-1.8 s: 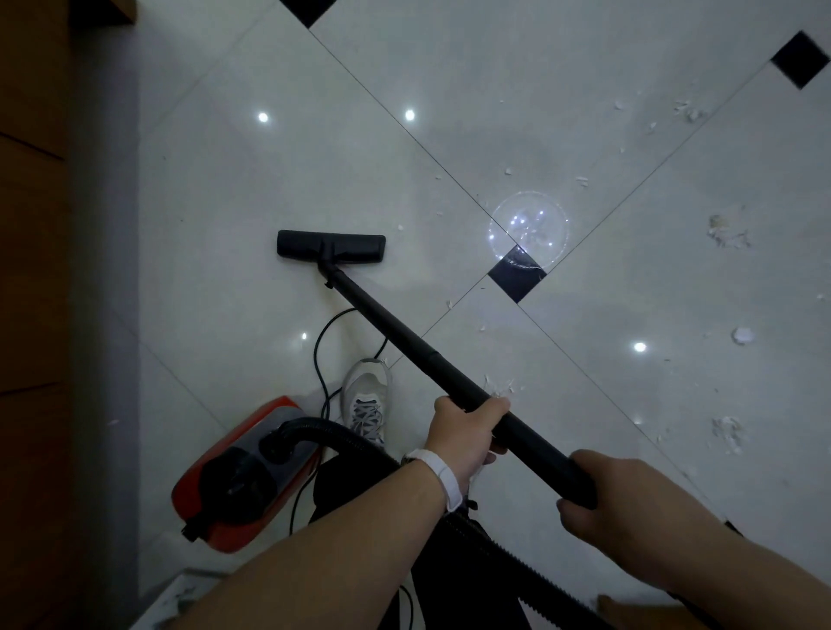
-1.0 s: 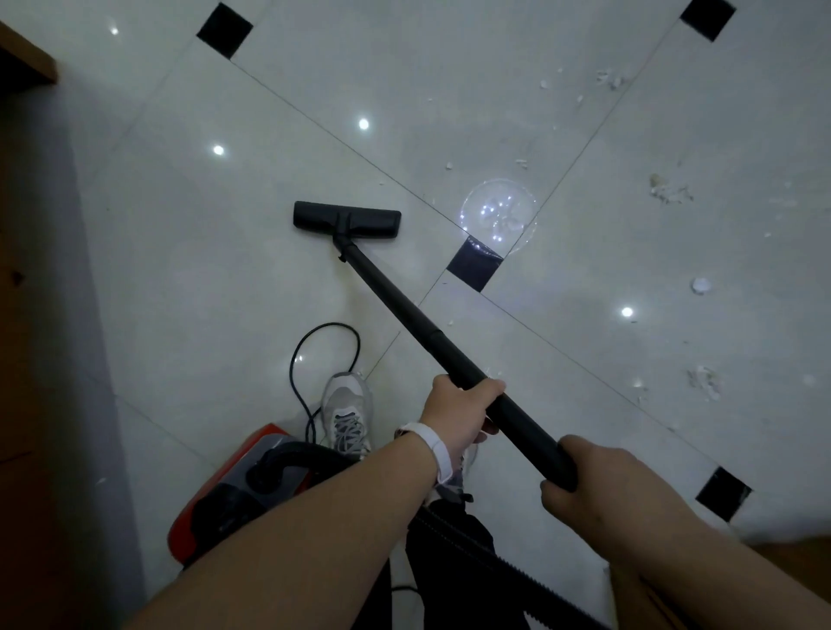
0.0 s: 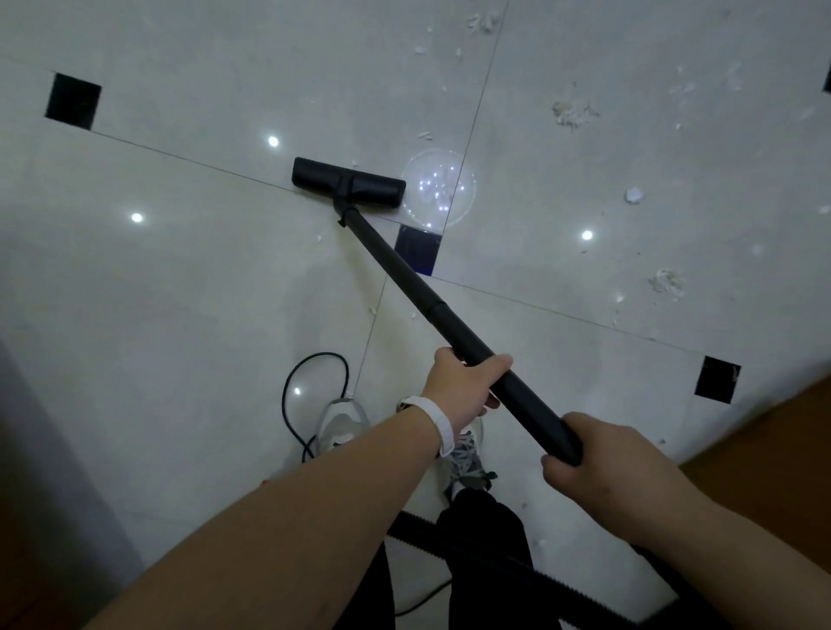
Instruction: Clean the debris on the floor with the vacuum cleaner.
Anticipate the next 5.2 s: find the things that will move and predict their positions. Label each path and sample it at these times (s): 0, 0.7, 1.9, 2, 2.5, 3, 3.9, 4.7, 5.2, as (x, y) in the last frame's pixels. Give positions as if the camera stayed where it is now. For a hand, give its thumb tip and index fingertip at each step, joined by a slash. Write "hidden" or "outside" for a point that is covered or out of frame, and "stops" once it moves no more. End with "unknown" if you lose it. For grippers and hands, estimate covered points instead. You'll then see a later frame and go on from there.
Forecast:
vacuum cleaner with black wand and floor head: (431, 307) (395, 340) (491, 287) (484, 278) (455, 237) (454, 222) (317, 177) (482, 185) (527, 161)
left hand: (507, 352)/(479, 355) (462, 385)/(443, 390) (534, 349)/(489, 317) (528, 343)/(485, 311) (494, 312)/(463, 282) (494, 304)/(460, 268) (373, 244)/(343, 228) (523, 272)/(482, 238) (556, 241)/(516, 217)
right hand: (543, 451)/(566, 457) (487, 485)/(509, 493) (541, 437)/(561, 449) (533, 431)/(551, 441) (490, 388)/(506, 401) (476, 376)/(492, 391) (368, 316)/(385, 326) (513, 332)/(523, 343) (554, 299)/(567, 311)

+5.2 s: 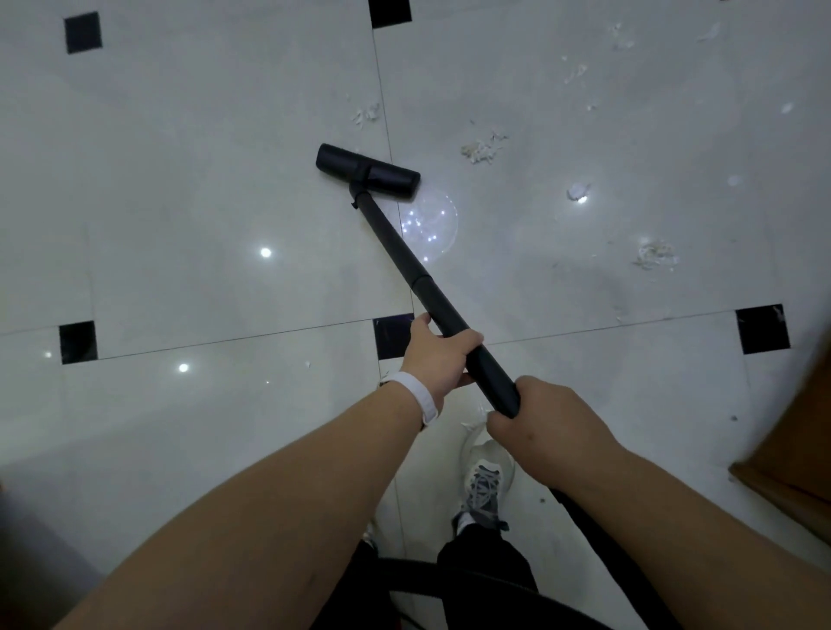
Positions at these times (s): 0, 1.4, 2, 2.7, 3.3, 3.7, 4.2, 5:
vacuum cleaner with black wand and floor head: (418, 279) (335, 148) (301, 147) (375, 166) (343, 254) (353, 347) (364, 485) (468, 580)
left hand: (481, 335)/(442, 315) (389, 210)/(367, 193) (359, 207)/(342, 189) (428, 227)/(404, 206) (417, 300)/(388, 291) (448, 375)/(402, 366) (472, 505)/(436, 494) (593, 608)/(535, 582)
right hand: (494, 407)/(512, 412) (370, 265)/(390, 276) (339, 260)/(356, 269) (409, 285)/(426, 297) (430, 363)/(449, 364) (486, 446)/(507, 444) (520, 611)/(547, 609) outside

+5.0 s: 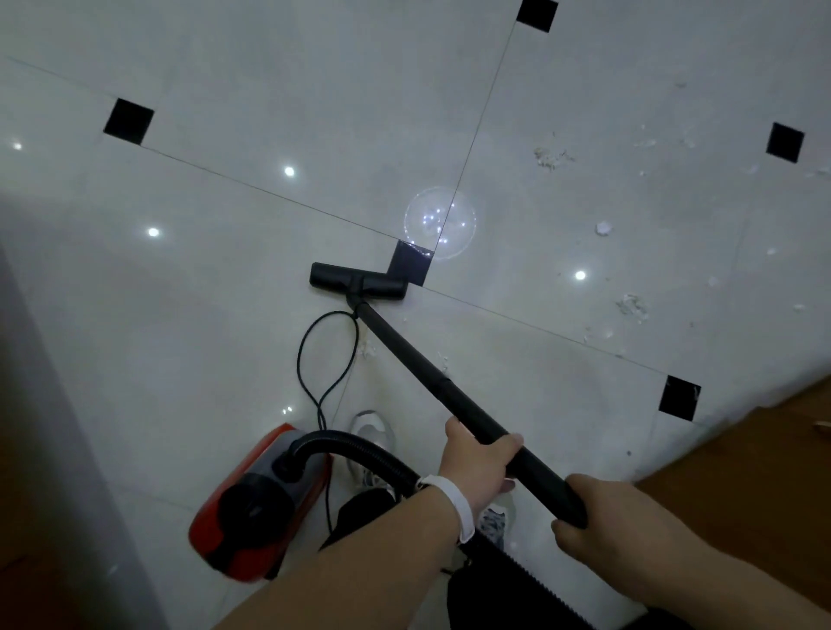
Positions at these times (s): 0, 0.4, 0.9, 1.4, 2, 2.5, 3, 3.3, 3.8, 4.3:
vacuum cleaner with black wand and floor head: (439, 384) (463, 408) (335, 350) (163, 326) (23, 321) outside (5, 571) (35, 480) (107, 370) (188, 364)
left hand: (518, 432)/(478, 416) (540, 451)/(499, 436) (425, 363)/(386, 359) (262, 286)/(257, 310) (112, 217)/(139, 261) outside outside outside outside (78, 381)/(82, 374)
right hand: (549, 517)/(567, 520) (578, 536)/(597, 535) (472, 424)/(486, 416) (309, 299)/(320, 282) (157, 146)/(147, 128) outside outside outside outside outside

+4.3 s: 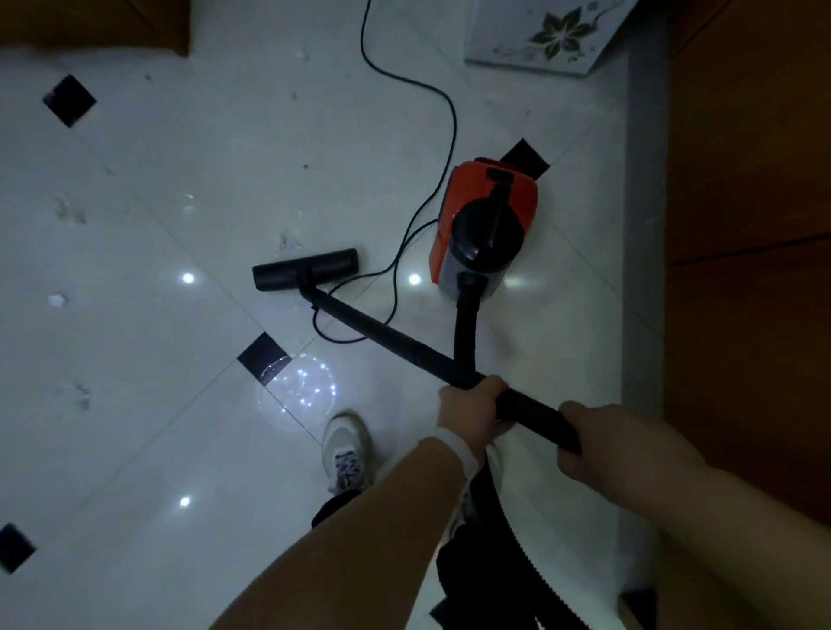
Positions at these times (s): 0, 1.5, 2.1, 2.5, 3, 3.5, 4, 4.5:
vacuum cleaner with black wand and floor head: (412, 351) (415, 381) (363, 346) (360, 335) (356, 341) (347, 377) (366, 347) (335, 293)
left hand: (508, 383)/(506, 388) (503, 401)/(503, 404) (444, 368)/(443, 373) (440, 363)/(429, 363) (432, 381)/(412, 375) (428, 405)/(422, 407) (441, 385)/(433, 383) (405, 337)/(395, 334)
right hand: (551, 440)/(559, 427) (548, 459)/(559, 447) (483, 422)/(498, 414) (468, 420)/(491, 418) (451, 451)/(470, 449) (456, 472)/(475, 469) (464, 453)/(486, 455) (415, 400)/(436, 406)

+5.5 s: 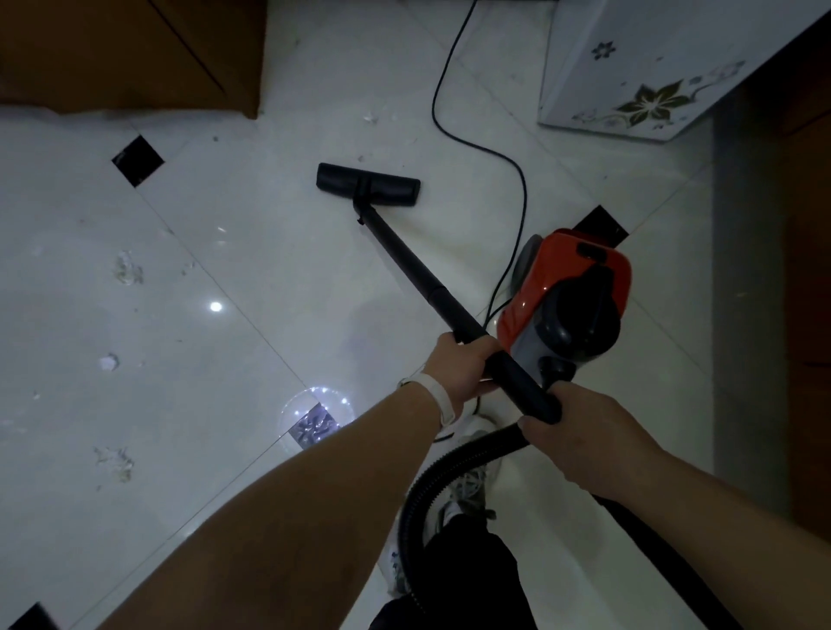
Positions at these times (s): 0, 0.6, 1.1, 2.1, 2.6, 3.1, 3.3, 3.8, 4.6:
vacuum cleaner with black wand and floor head: (435, 292) (482, 255) (454, 228) (340, 118) (383, 103) (419, 88) (432, 85) (423, 69) (458, 45)
left hand: (500, 343)/(484, 341) (542, 308)/(516, 309) (518, 290)/(489, 286) (404, 176)/(391, 186) (445, 159)/(413, 164) (467, 148)/(453, 129) (475, 161)/(473, 141) (467, 152)/(470, 132) (486, 147)/(503, 120)
right hand: (519, 416)/(541, 423) (561, 372)/(577, 377) (520, 350)/(536, 359) (389, 216)/(408, 227) (442, 200)/(454, 213) (483, 187)/(496, 206) (493, 185)/(501, 204) (477, 171)/(486, 188) (495, 147)/(504, 160)

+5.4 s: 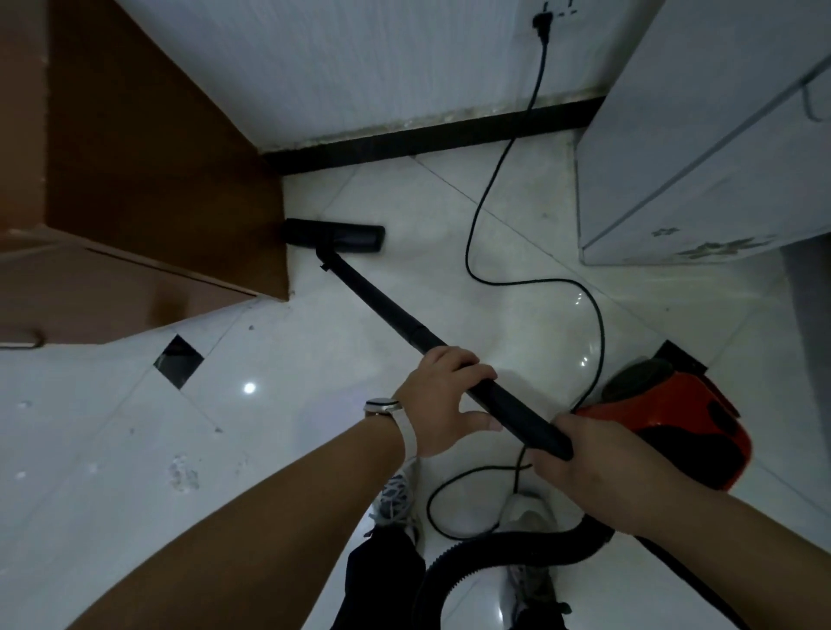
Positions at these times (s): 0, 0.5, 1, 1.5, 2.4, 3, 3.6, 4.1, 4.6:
vacuum cleaner with black wand and floor head: (419, 336) (443, 421) (412, 493) (286, 526) outside (252, 616) outside outside outside
left hand: (500, 421)/(493, 373) (551, 508)/(532, 453) (533, 565)/(514, 508) (403, 573)/(384, 519) outside/(264, 599) (368, 629)/(347, 579) outside/(381, 587) outside/(320, 626) outside
right hand: (529, 452)/(557, 466) (595, 554)/(622, 564) (582, 621)/(612, 627) (429, 615)/(459, 626) outside outside outside outside outside

